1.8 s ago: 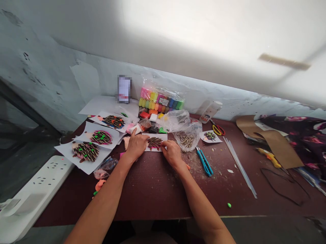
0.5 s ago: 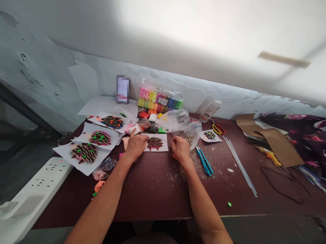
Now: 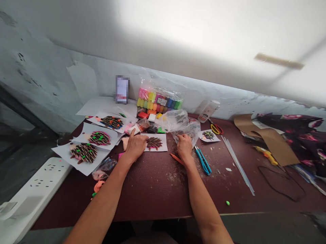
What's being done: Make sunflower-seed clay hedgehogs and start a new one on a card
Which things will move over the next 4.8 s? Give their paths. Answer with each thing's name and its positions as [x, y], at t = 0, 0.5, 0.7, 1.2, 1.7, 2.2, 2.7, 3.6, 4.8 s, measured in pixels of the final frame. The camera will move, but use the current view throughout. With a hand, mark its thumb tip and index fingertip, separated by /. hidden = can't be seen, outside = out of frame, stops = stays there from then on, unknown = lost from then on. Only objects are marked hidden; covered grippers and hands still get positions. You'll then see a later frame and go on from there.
sunflower seed: hidden hidden hidden hidden [161, 143] [155, 146] [154, 146] [153, 146] hidden
left hand: [145, 139]/[149, 140] [145, 140]/[149, 139] [146, 140]/[150, 140] [145, 139]/[149, 139] [145, 139]/[149, 139] [145, 139]/[149, 138] [145, 139]/[149, 138] [145, 139]/[149, 138] [138, 137]/[145, 136]
right hand: [180, 139]/[176, 135] [179, 138]/[175, 136] [178, 138]/[175, 139] [178, 138]/[177, 139] [162, 144]/[159, 143] [156, 146]/[154, 147] [155, 146]/[154, 147] [154, 146]/[154, 149] [169, 140]/[163, 136]

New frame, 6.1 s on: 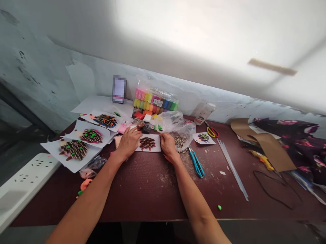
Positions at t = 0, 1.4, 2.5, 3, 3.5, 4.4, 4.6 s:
right hand: [162, 136]/[157, 135] [154, 139]/[149, 136] [152, 140]/[146, 137] [166, 136]/[162, 126] [166, 140]/[160, 135] [163, 142]/[158, 136] [163, 143]/[158, 136]

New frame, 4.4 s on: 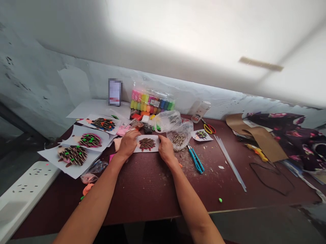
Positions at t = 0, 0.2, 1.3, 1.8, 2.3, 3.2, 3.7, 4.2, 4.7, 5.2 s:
sunflower seed: hidden hidden hidden hidden hidden hidden hidden [174, 137] [162, 139] [162, 141]
right hand: [162, 142]/[157, 135] [162, 142]/[157, 136] [161, 141]/[157, 141] [161, 142]/[158, 143] [161, 143]/[157, 143] [173, 139]/[171, 140] [175, 139]/[172, 139] [174, 138]/[173, 137] [164, 140]/[161, 139] [164, 141]/[161, 142]

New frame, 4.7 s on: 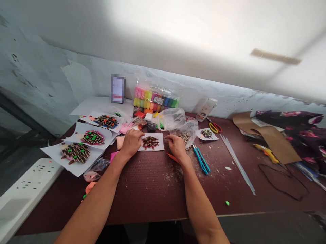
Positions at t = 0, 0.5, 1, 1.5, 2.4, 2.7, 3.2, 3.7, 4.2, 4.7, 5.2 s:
sunflower seed: [166, 138] [166, 140] [163, 141] [160, 141] [159, 142] [159, 142] [159, 143] [158, 142] [158, 142] [158, 142] hidden
right hand: [168, 139]/[164, 138] [167, 140]/[164, 141] [165, 141]/[162, 142] [163, 141]/[160, 141] [161, 142]/[158, 142] [161, 142]/[158, 143] [161, 142]/[158, 143] [160, 142]/[158, 143] [160, 142]/[157, 142] [160, 142]/[157, 143] [167, 141]/[162, 140]

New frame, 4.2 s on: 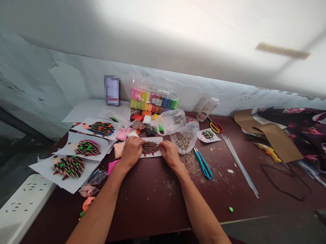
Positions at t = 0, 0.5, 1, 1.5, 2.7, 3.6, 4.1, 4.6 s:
left hand: [140, 144]/[146, 143] [140, 144]/[147, 143] [139, 144]/[146, 143] [135, 138]/[141, 138] [135, 140]/[141, 133] [131, 138]/[136, 131] [128, 135]/[137, 127] [128, 136]/[136, 134]
right hand: [160, 146]/[157, 147] [160, 146]/[157, 147] [167, 145]/[161, 144] [174, 144]/[169, 142] [175, 142]/[172, 135] [171, 139]/[168, 138] [170, 139]/[166, 138] [168, 141]/[165, 141]

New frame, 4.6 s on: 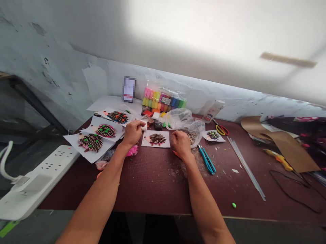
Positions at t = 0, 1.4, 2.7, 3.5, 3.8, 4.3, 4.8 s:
left hand: [139, 126]/[146, 125] [141, 120]/[141, 118] [134, 114]/[135, 112] [145, 132]/[150, 132] stops
right hand: [174, 135]/[171, 135] [173, 136]/[171, 137] [120, 173]/[124, 175] [151, 141]/[147, 141] [164, 127]/[161, 122] [175, 122]/[175, 114] [168, 127]/[165, 123]

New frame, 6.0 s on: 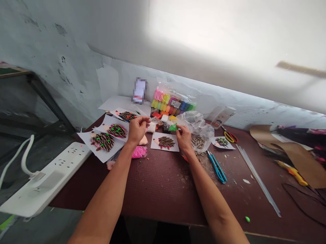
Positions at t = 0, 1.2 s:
green clay packet: [172, 127] [164, 135]
left hand: [146, 121]/[150, 119] [168, 131]/[167, 131]
right hand: [177, 130]/[174, 126] [174, 129]/[171, 136]

